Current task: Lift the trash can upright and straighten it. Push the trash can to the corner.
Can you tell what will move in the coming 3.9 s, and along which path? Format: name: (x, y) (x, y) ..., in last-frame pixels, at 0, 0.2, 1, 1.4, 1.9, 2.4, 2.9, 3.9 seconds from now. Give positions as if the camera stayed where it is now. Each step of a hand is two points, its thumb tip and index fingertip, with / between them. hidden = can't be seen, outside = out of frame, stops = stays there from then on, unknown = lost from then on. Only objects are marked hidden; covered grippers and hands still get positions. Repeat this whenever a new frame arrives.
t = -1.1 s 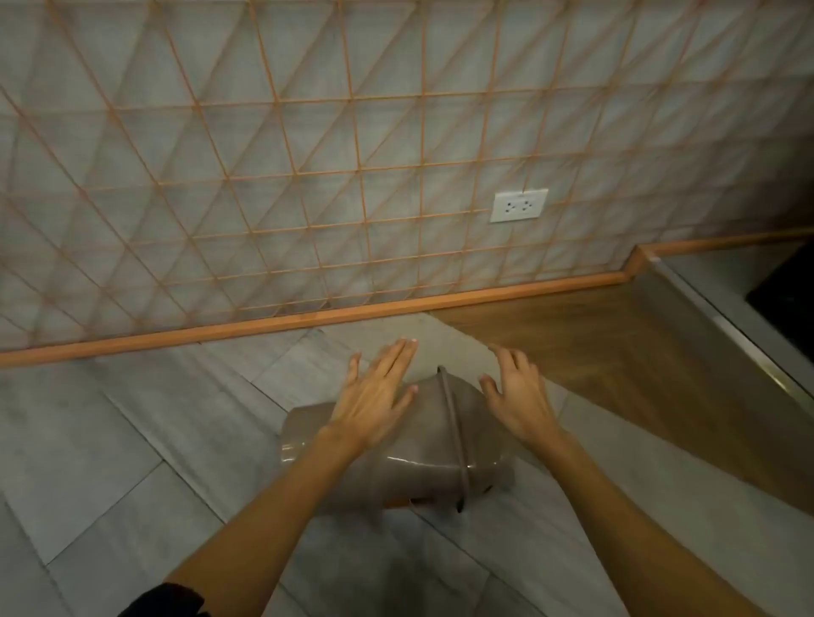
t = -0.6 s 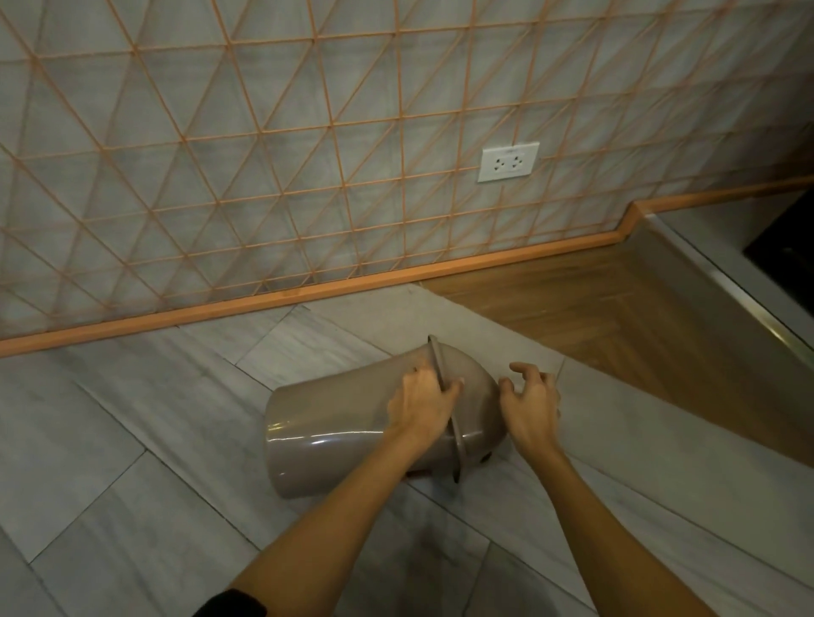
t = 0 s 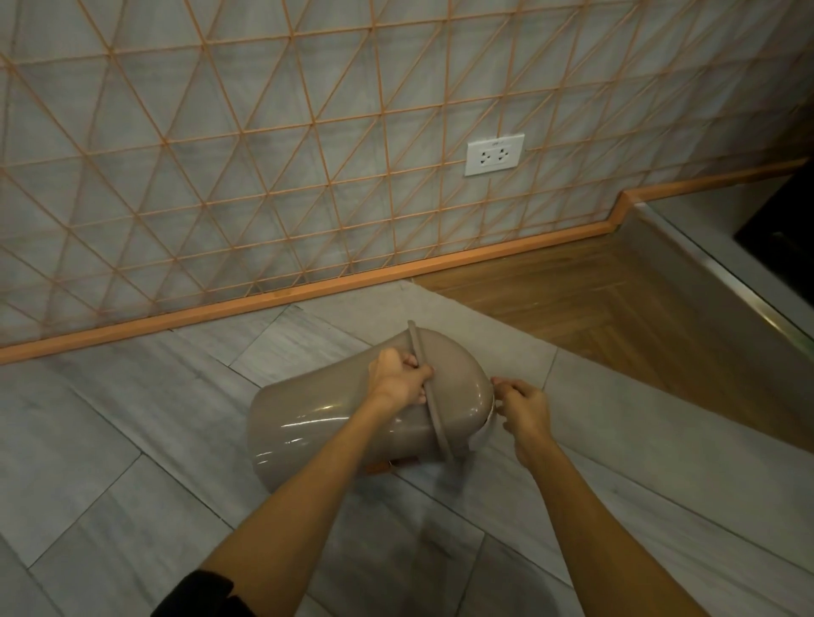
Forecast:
taupe trash can with white swing lid: (375, 410) (384, 388) (398, 352) (378, 364) (356, 372) (348, 377) (351, 340) (364, 270)
left hand: (430, 367)/(416, 367) (423, 344)/(408, 346) (354, 305)/(353, 312) (306, 341)/(314, 342) (278, 369)/(291, 358) (368, 408)/(288, 338) (361, 372)/(302, 306) (374, 276)/(326, 225)
right hand: (496, 386)/(488, 385) (493, 363)/(488, 375) (474, 300)/(475, 312) (419, 294)/(451, 297) (381, 310)/(426, 318) (367, 423)/(382, 312) (379, 371)/(383, 283) (387, 275)/(385, 203)

